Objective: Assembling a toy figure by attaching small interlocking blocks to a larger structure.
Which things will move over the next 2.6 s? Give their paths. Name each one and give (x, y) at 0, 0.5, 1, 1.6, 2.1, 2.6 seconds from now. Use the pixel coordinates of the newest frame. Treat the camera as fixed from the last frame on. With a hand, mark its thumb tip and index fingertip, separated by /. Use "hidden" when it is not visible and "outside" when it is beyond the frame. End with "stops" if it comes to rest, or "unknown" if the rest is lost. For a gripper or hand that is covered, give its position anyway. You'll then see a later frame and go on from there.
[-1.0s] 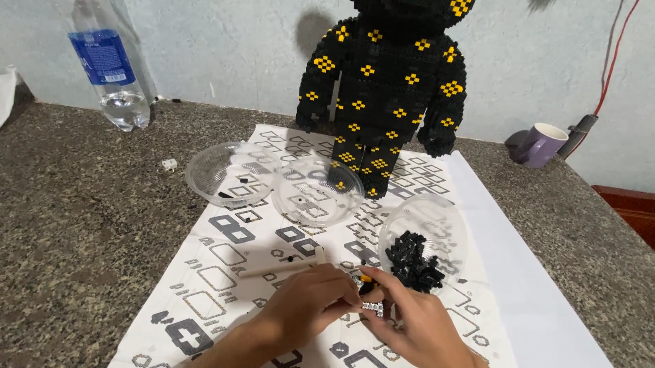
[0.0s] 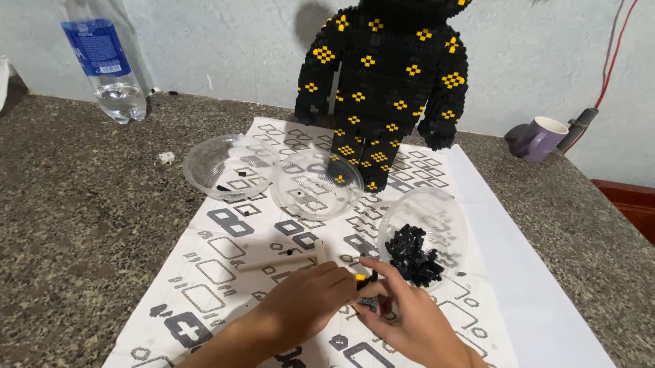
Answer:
small black and yellow block assembly: (365, 291) (364, 292) (355, 294) (347, 293) (345, 301) (348, 300)
small wooden mallet: (289, 259) (289, 259) (282, 261) (327, 248) (342, 285) (339, 281)
left hand: (337, 296)/(348, 299) (340, 300)/(348, 306) (348, 288)/(350, 288) (335, 250)/(348, 262) (347, 289)/(342, 302) (345, 286)/(349, 290)

